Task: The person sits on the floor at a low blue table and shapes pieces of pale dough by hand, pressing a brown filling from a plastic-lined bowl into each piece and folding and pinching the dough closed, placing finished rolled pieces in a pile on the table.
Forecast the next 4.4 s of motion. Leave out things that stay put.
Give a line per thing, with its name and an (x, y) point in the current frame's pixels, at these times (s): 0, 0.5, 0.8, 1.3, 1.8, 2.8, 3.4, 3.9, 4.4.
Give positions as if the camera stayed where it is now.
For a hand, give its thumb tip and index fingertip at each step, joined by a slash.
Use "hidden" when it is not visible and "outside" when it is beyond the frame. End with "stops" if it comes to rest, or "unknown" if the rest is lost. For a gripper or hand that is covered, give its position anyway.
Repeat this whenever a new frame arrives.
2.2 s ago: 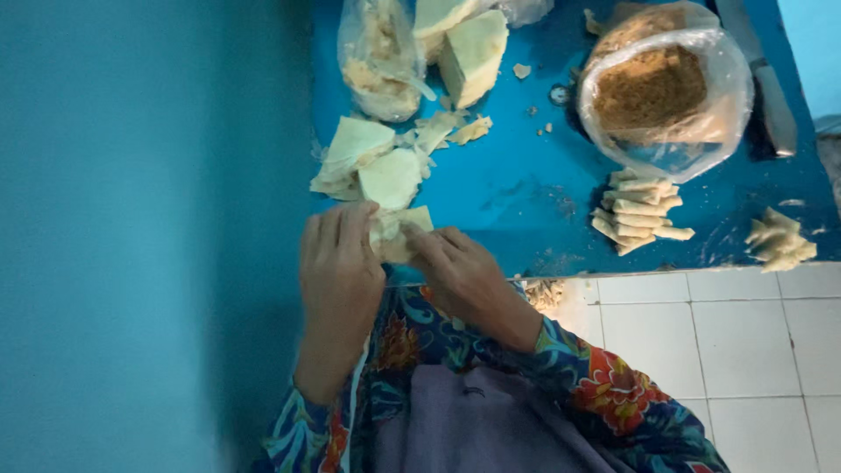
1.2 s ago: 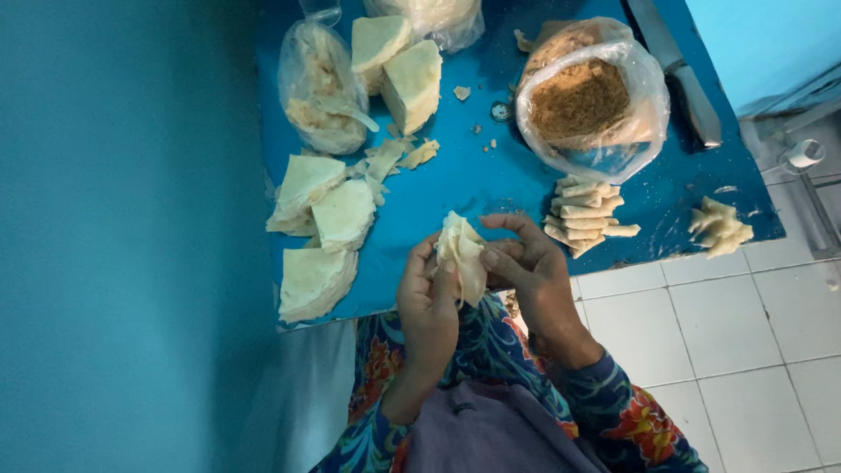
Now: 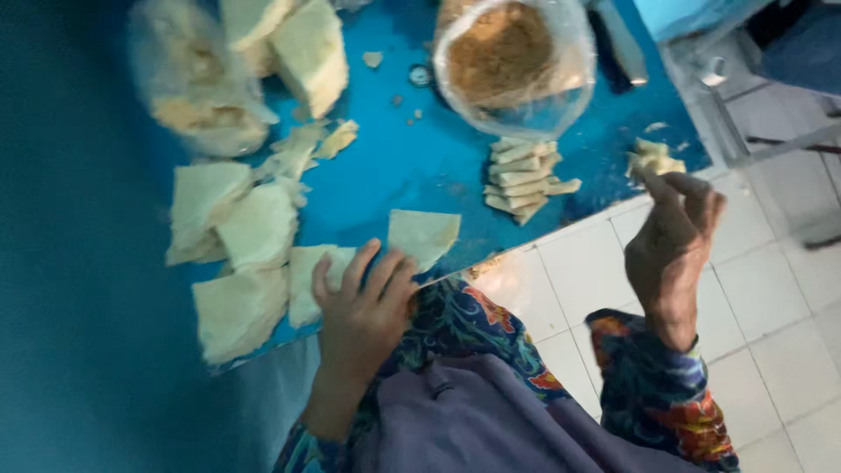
thin pale dough wrapper: (315, 279) (323, 258) (327, 259) (322, 281) (333, 260) (241, 203) stops
thin pale dough wrapper: hidden hidden hidden (258, 193) (241, 199) hidden hidden hidden hidden
left hand: (414, 284)/(409, 266) (350, 285)/(334, 258) (329, 271)/(319, 265) (235, 197)/(228, 187) (341, 265)/(329, 264) (402, 282)/(401, 257) (398, 278)/(401, 257) (398, 280)/(401, 259) (390, 282)/(400, 257)
right hand: (661, 218)/(632, 178) (664, 208)/(630, 179) (632, 213)/(602, 205) (577, 212)/(551, 203) (510, 225)/(470, 217) (432, 227)/(393, 191) (448, 222)/(414, 196) (444, 238)/(406, 214) (454, 243)/(394, 204)

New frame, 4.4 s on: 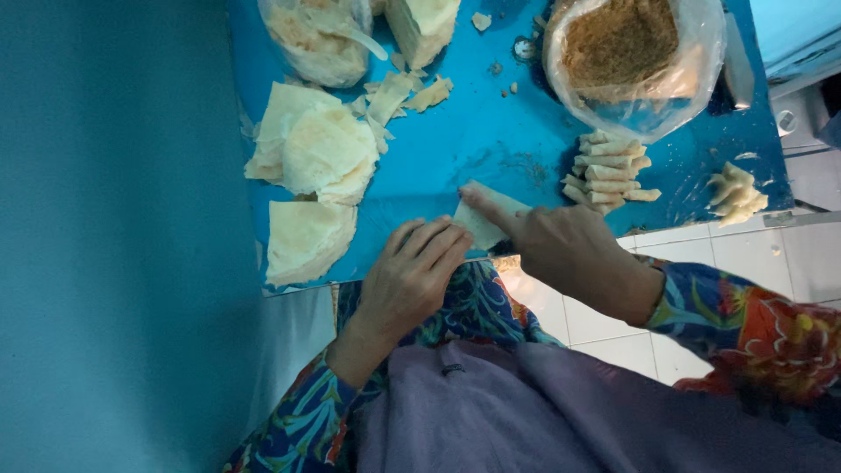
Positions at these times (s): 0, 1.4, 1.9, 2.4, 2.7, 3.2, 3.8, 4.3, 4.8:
thin pale dough wrapper: (485, 219) (491, 216) (476, 210) (489, 216) (490, 216) (480, 205) (479, 205) (486, 208) (478, 189)
left hand: (451, 258)/(467, 236) (459, 244)/(463, 233) (464, 243)/(462, 236) (461, 248)/(467, 232) (472, 251)/(471, 222) (473, 249)/(482, 225) (477, 243)/(479, 219) (471, 212)/(473, 214) (468, 225)/(469, 214)
right hand: (519, 234)/(472, 183) (603, 50)/(625, 22) (499, 234)/(479, 221) (541, 220)/(527, 210) (541, 226)/(518, 208) (515, 245)/(498, 199) (513, 219)/(470, 173) (495, 204)/(477, 127) (503, 218)/(486, 171)

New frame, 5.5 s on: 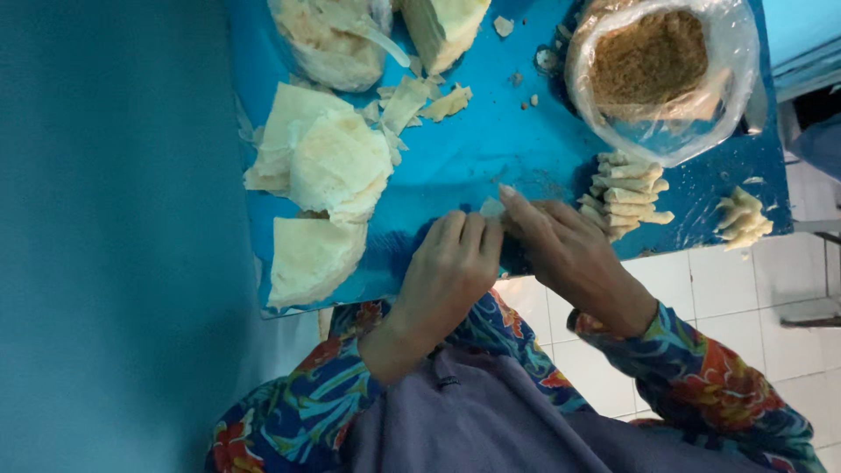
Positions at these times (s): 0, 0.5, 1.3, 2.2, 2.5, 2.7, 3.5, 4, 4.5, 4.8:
thin pale dough wrapper: (493, 210) (487, 212) (498, 196) (673, 208) stops
thin pale dough wrapper: (339, 158) (339, 158) (322, 154) (318, 156) (366, 164) (417, 189) (484, 232) (487, 267) stops
thin pale dough wrapper: hidden hidden hidden hidden hidden hidden (339, 170) (345, 188) stops
left hand: (479, 243)/(482, 235) (473, 254)/(473, 223) (354, 192)/(331, 162) (239, 147)/(250, 130) (313, 170)/(315, 153) (409, 207)/(417, 187) (340, 179)/(314, 124) (444, 281)/(448, 258) (460, 313)/(450, 280) (460, 314)/(462, 290)
right hand: (521, 239)/(507, 192) (524, 252)/(508, 204) (494, 200)/(545, 136) (682, 213)/(761, 158) (598, 240)/(681, 171) (431, 253)/(513, 144) (484, 253)/(524, 182) (573, 284)/(589, 244) (723, 295)/(719, 241) (736, 293)/(708, 265)

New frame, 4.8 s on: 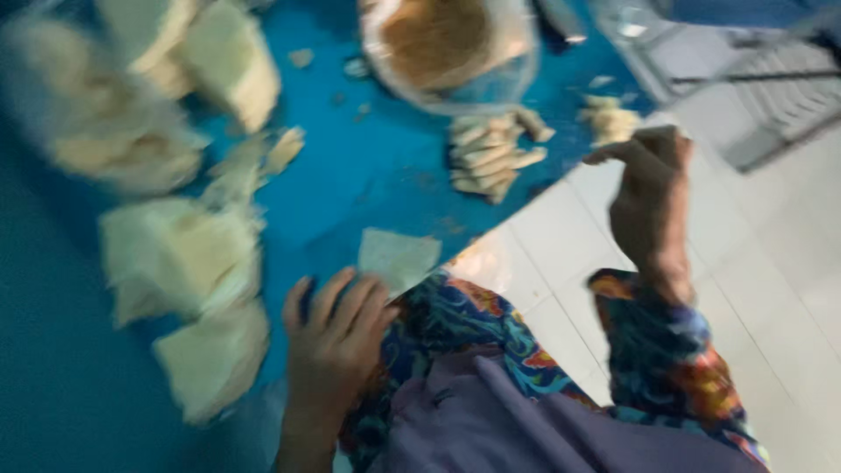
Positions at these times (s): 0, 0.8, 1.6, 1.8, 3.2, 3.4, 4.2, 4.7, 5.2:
thin pale dough wrapper: (397, 259) (397, 259) (397, 259) (397, 259) (406, 256) (412, 255) (404, 254) (402, 241) (394, 244)
left hand: (394, 313)/(382, 291) (391, 311)/(376, 298) (395, 302)/(372, 306) (395, 297)/(374, 303) (379, 285)/(373, 279) (384, 282)/(379, 278) (404, 289)/(400, 265) (405, 275)/(407, 267) (406, 277)/(404, 266)
right hand: (627, 171)/(588, 158) (419, 235)/(381, 212) (461, 61)/(441, 31) (445, 54)/outside (464, 251)/(428, 249) (460, 243)/(444, 222) (433, 260)/(419, 239) (423, 257)/(374, 203) (430, 267)/(394, 224)

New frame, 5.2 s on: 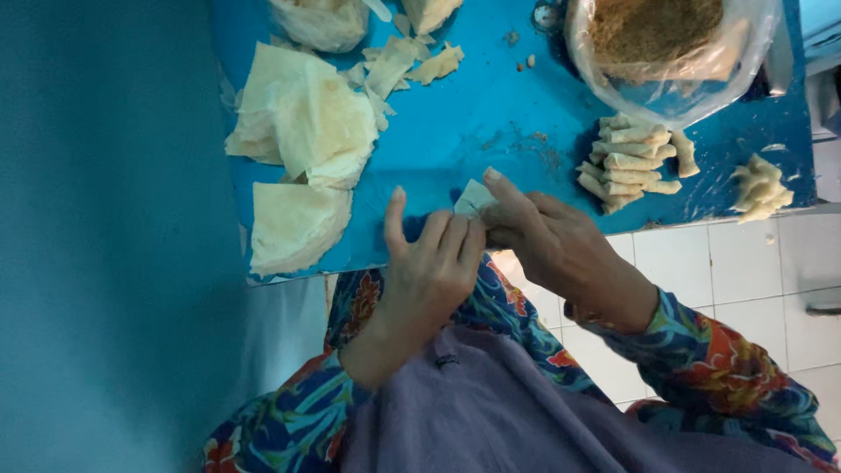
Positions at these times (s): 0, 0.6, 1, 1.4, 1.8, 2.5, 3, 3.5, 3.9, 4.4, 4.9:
thin pale dough wrapper: (474, 202) (472, 199) (476, 205) (473, 191) (572, 179) (677, 166) stops
thin pale dough wrapper: (327, 127) (327, 127) (327, 127) (327, 127) (322, 121) (426, 168) (491, 214) (511, 210) (478, 227) (494, 233) (494, 233)
left hand: (470, 239)/(473, 227) (464, 223)/(464, 219) (460, 228)/(462, 227) (489, 219)/(460, 151) (328, 140)/(313, 127) (396, 158)/(408, 138) (486, 215)/(483, 193) (476, 188)/(496, 186) (431, 219)/(445, 193) (472, 266)/(467, 235) (458, 275)/(468, 240)
right hand: (495, 241)/(493, 183) (495, 221)/(488, 161) (501, 225)/(494, 162) (526, 233)/(481, 166) (559, 188)/(626, 113) (549, 209)/(611, 95) (521, 183)/(548, 88) (549, 185)/(574, 102) (498, 222)/(510, 142) (557, 225)/(501, 198) (778, 267)/(755, 212)

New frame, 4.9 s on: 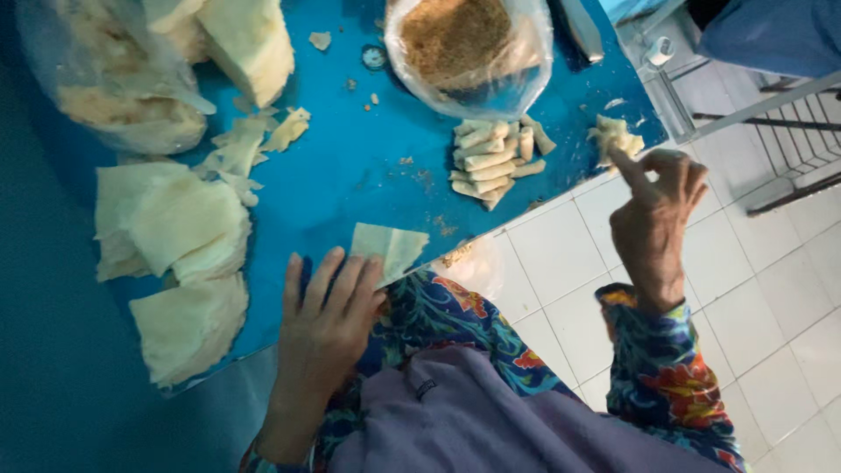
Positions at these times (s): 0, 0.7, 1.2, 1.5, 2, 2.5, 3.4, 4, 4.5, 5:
left hand: (382, 295)/(376, 262) (365, 298)/(377, 264) (367, 297)/(377, 264) (366, 300)/(378, 265) (356, 296)/(371, 267) (358, 304)/(378, 279) (351, 276)/(336, 276) (353, 273)/(341, 278) (360, 282)/(359, 276) (378, 293)/(379, 269)
right hand: (645, 195)/(607, 157) (422, 232)/(365, 231) (428, 238)/(366, 228) (441, 234)/(407, 249) (460, 254)/(406, 247) (428, 66)/(422, 40) (390, 249)/(388, 240) (436, 250)/(417, 237) (433, 251)/(412, 212) (406, 258)/(394, 219)

